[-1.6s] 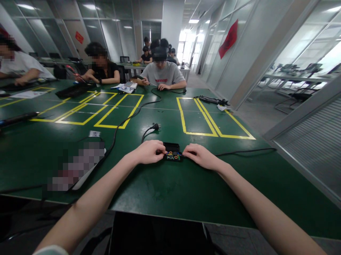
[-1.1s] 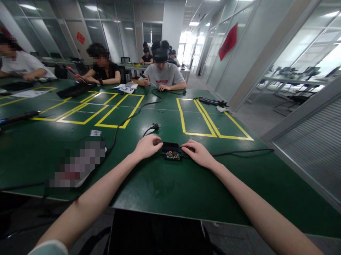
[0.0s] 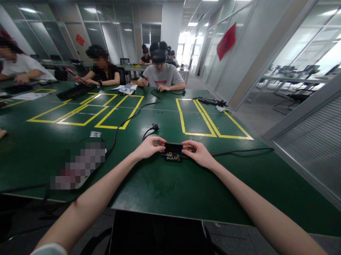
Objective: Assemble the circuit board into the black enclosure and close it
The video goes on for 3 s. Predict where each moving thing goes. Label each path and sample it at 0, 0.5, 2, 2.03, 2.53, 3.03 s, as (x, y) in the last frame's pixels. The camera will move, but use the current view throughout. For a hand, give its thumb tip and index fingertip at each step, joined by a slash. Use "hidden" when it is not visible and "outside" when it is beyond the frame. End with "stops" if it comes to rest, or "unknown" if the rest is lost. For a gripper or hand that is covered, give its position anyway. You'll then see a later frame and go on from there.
black enclosure lid: (174, 147) (173, 148) (176, 158) (176, 158) (180, 155) (179, 155)
black enclosure base: (173, 161) (173, 161) (176, 161) (176, 161) (180, 162) (179, 160)
left hand: (165, 149)/(167, 145) (164, 150)/(167, 146) (178, 166)/(167, 160) (178, 166)/(167, 160) (173, 160)/(181, 150) (175, 161)/(176, 152)
right hand: (182, 151)/(179, 147) (181, 151)/(180, 148) (177, 161)/(176, 160) (176, 161)/(177, 161) (181, 147)/(187, 160) (179, 162)/(178, 156)

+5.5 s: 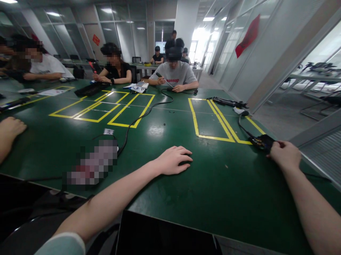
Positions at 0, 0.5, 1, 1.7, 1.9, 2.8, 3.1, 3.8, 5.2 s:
green circuit board with attached power cord: hidden (270, 141) (244, 150) (193, 168) (194, 163) (190, 163) (188, 162) (190, 162) (188, 166)
left hand: (189, 166)/(192, 163) (189, 166)/(191, 163) (189, 166)/(192, 163) (190, 182)/(182, 166) (187, 176)/(183, 160) (186, 177)/(186, 154) (186, 176)/(184, 153) (181, 160)/(183, 151) (173, 164)/(171, 164)

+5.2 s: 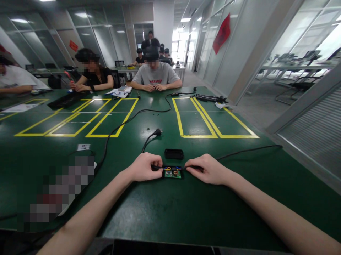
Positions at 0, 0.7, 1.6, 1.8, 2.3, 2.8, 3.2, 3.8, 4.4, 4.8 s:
black enclosure lid: (174, 154) (174, 154) (174, 154) (173, 154) (173, 156) (173, 158) (172, 164) stops
black enclosure base: (173, 177) (173, 177) (173, 177) (173, 177) (173, 177) (173, 177) (173, 177) (173, 169) (172, 168) (174, 170)
left hand: (160, 171)/(158, 172) (162, 165)/(161, 168) (169, 173)/(168, 151) (169, 179)/(170, 147) (167, 176)/(170, 149) (167, 176)/(169, 153) (166, 174)/(166, 161) (172, 172)/(176, 160) (169, 160)/(173, 163) (171, 164)/(173, 163)
right hand: (187, 169)/(185, 172) (185, 166)/(183, 166) (184, 158)/(180, 151) (181, 159)/(176, 151) (183, 161)/(175, 154) (182, 160)/(174, 155) (181, 167)/(177, 165) (178, 170)/(175, 165) (181, 168)/(175, 169) (178, 169)/(174, 164)

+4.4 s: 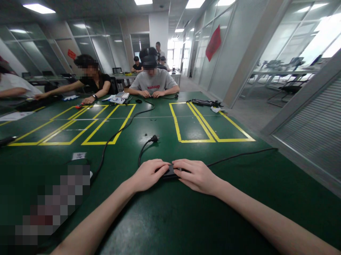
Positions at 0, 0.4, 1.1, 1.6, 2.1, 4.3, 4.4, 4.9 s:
green circuit board with attached power cord: hidden hidden hidden hidden hidden hidden (223, 139) (170, 188)
left hand: (168, 166)/(172, 169) (170, 171)/(172, 170) (172, 180)/(173, 169) (171, 176)/(175, 164) (170, 172)/(176, 163) (169, 173)/(172, 171) (169, 172)/(172, 171) (175, 195)/(169, 182)

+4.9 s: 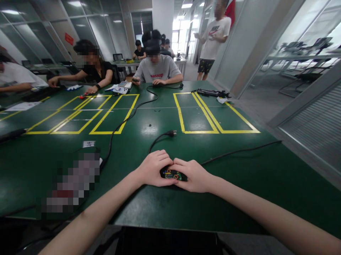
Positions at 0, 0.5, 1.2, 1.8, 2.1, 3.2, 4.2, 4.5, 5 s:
green circuit board with attached power cord: (173, 174) (176, 164) (173, 161) (171, 159) (172, 159) (172, 158) (173, 167) (173, 168) (172, 163)
left hand: (177, 180)/(172, 169) (172, 178)/(172, 157) (163, 162)/(165, 163) (162, 160)/(163, 161) (162, 159)/(164, 160) (163, 158)/(163, 160) (163, 166)/(164, 168) (163, 167)/(164, 169) (160, 164)/(164, 164)
right hand: (172, 181)/(167, 173) (175, 170)/(173, 162) (177, 170)/(169, 153) (176, 168)/(171, 152) (175, 167)/(172, 151) (187, 159)/(190, 161) (188, 168)/(186, 170) (188, 169)/(186, 171) (185, 163)/(183, 164)

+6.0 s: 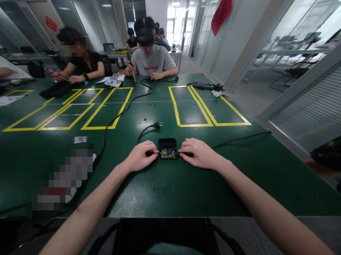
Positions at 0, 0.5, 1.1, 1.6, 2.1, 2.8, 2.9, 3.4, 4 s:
black enclosure lid: (167, 142) (167, 143) (168, 145) (167, 147) (166, 151) (167, 151) (167, 151) (167, 152) (171, 153)
left hand: (156, 154)/(154, 157) (157, 146)/(157, 145) (159, 148)/(158, 147) (159, 149)/(158, 147) (156, 152)/(158, 152) (165, 158)/(165, 149) (165, 157)/(166, 149) (165, 152)/(168, 152) (171, 163)/(172, 148)
right hand: (180, 155)/(178, 156) (177, 145)/(174, 141) (176, 147)/(173, 141) (176, 148)/(173, 143) (176, 154)/(175, 154) (172, 157)/(166, 150) (172, 157)/(167, 150) (174, 159)/(166, 154) (173, 148)/(171, 152)

